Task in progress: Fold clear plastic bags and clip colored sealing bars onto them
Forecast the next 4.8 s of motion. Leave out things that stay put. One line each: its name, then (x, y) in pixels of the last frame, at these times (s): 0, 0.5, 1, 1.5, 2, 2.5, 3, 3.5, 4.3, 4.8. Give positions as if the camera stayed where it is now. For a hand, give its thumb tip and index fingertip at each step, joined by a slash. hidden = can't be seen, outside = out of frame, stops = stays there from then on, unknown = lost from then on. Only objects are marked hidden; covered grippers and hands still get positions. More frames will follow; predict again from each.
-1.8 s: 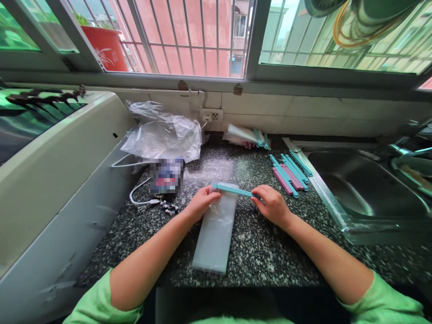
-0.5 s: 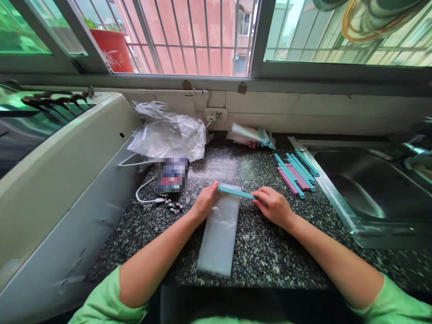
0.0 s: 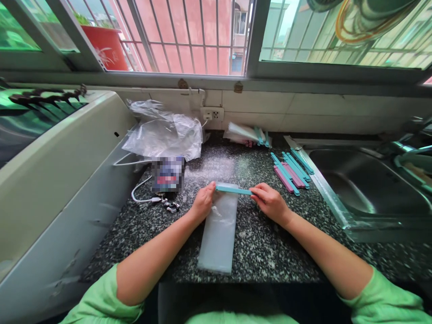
teal sealing bar: (234, 190) (234, 190) (233, 189) (235, 187) (238, 186) (243, 184) (255, 183) (261, 182) (273, 182) (261, 190)
left hand: (219, 181)/(218, 194) (218, 182)/(217, 194) (218, 181)/(215, 194) (216, 180)/(214, 193) (215, 179)/(213, 192) (213, 178)/(212, 191) (212, 178)/(210, 190) (209, 179)/(211, 189) (228, 193)/(226, 187) (231, 194)/(229, 196)
right hand: (252, 194)/(248, 191) (252, 193)/(247, 190) (252, 193)/(247, 189) (254, 191)/(248, 187) (258, 189)/(252, 185) (260, 187)/(256, 184) (260, 187)/(258, 182) (263, 184)/(262, 181) (263, 180)/(265, 179) (253, 190)/(254, 189)

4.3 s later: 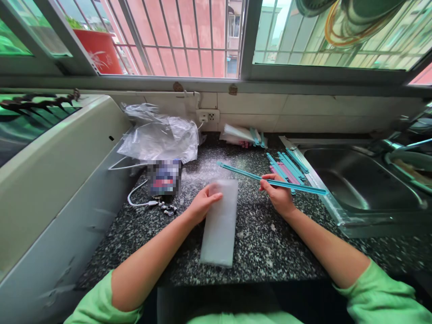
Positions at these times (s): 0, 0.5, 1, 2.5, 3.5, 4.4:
folded clear plastic bag: (220, 223) (221, 226) (221, 227) (221, 230) (223, 232) (223, 239)
teal sealing bar: (269, 181) (257, 189) (253, 194) (232, 188) (224, 191) (228, 197)
left hand: (224, 193)/(223, 187) (227, 194)/(226, 197) (226, 191)/(226, 196) (227, 193)/(227, 197) (225, 193)/(226, 195) (225, 192)/(219, 202)
right hand: (259, 179)/(261, 178) (249, 189)/(250, 189) (245, 195)/(246, 193) (249, 198)/(246, 192) (247, 198)/(243, 196) (241, 202)/(242, 205)

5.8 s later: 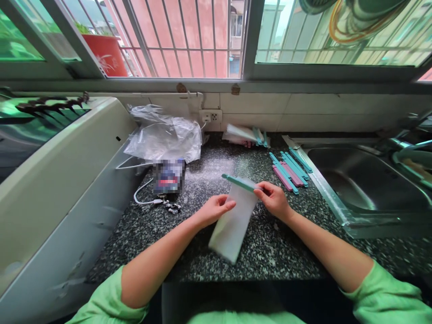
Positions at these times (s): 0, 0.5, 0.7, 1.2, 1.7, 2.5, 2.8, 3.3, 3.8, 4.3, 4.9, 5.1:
folded clear plastic bag: (234, 219) (229, 217) (227, 217) (224, 216) (231, 155) (239, 130) stops
teal sealing bar: (240, 184) (221, 185) (220, 183) (226, 180) (249, 142) (255, 133) stops
crinkled clear plastic bag: hidden hidden hidden hidden hidden hidden hidden hidden (193, 146) (228, 179) (236, 187) (235, 190)
left hand: (237, 203)/(237, 206) (226, 190)/(226, 192) (226, 189)/(226, 189) (231, 187)/(231, 188) (213, 152)/(219, 153) (232, 143)/(227, 129) (230, 147)/(228, 136) (204, 161)/(198, 150) (197, 166)/(187, 155) (201, 168)/(198, 159) (219, 197)/(218, 195) (216, 193)/(215, 197)
right hand: (254, 190)/(254, 192) (238, 211)/(241, 213) (243, 202)/(243, 198) (246, 185)/(244, 183) (255, 155)/(257, 155) (252, 139)/(256, 143) (252, 137)/(253, 143) (209, 152)/(210, 157) (208, 160)/(207, 165) (253, 189)/(254, 192) (268, 184)/(268, 186) (265, 193)/(266, 193)

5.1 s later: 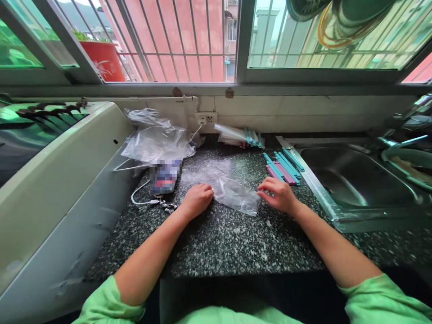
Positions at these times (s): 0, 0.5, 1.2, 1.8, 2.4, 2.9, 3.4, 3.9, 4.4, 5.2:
crinkled clear plastic bag: (229, 190) (232, 188) (230, 202) (240, 207) (233, 201) (237, 197) (232, 190) (229, 183) (229, 184) (231, 189)
left hand: (211, 193)/(210, 197) (209, 188)/(210, 191) (220, 225)/(217, 229) (227, 204)/(231, 197) (210, 196)/(222, 189) (222, 203)/(229, 199) (219, 199)/(221, 202) (218, 187)/(211, 174) (214, 186)/(209, 170) (226, 199)/(228, 198)
right hand: (257, 192)/(258, 191) (255, 186)/(254, 187) (259, 206)/(255, 203) (248, 213)/(245, 214) (250, 215)/(246, 216) (257, 209)/(252, 207) (252, 203)/(250, 203) (251, 192)/(254, 198) (245, 200)/(247, 201) (248, 200)/(247, 201)

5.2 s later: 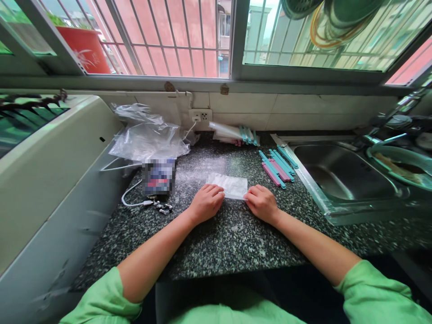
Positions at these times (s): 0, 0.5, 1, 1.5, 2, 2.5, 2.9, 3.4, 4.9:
crinkled clear plastic bag: (227, 187) (230, 191) (230, 197) (236, 200) (236, 200) (233, 191) (234, 191) (236, 190) (211, 200)
left hand: (223, 198)/(225, 196) (218, 199)/(221, 198) (217, 193)/(217, 195) (214, 203)/(223, 199) (219, 208)/(224, 209) (215, 192)/(217, 183) (223, 196)/(225, 191) (224, 196)/(223, 199) (209, 183)/(210, 185)
right hand: (245, 198)/(244, 199) (248, 195)/(245, 196) (250, 189)/(251, 192) (250, 193)/(245, 194) (256, 200)/(251, 202) (252, 195)/(255, 199) (253, 196)/(254, 195) (252, 193)/(252, 196) (217, 208)/(221, 212)

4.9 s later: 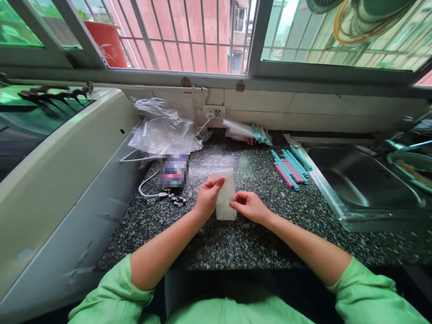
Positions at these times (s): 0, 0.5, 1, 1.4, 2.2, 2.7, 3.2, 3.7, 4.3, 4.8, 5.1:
crinkled clear plastic bag: (225, 196) (233, 213) (238, 211) (237, 214) (229, 203) (228, 202) (224, 206) (227, 210) stops
pink sealing bar: (283, 175) (283, 175) (283, 175) (283, 175) (281, 176) (278, 176) (260, 174) (242, 182) (233, 188) stops
left hand: (225, 179)/(224, 181) (242, 195)/(240, 199) (244, 200)/(243, 207) (244, 198)/(243, 203) (232, 188)/(231, 194) (231, 187)/(230, 193) (231, 187)/(228, 192) (234, 192)/(232, 195) (233, 195)/(234, 194) (236, 189)/(236, 191) (236, 192)/(235, 193)
right hand: (230, 204)/(233, 208) (238, 192)/(241, 193) (244, 189)/(247, 193) (242, 192)/(244, 196) (278, 174)/(280, 174) (278, 178)/(283, 180) (265, 178)/(266, 178) (251, 186)/(252, 187) (246, 193)/(245, 191) (245, 194)/(245, 189) (248, 191)/(248, 189)

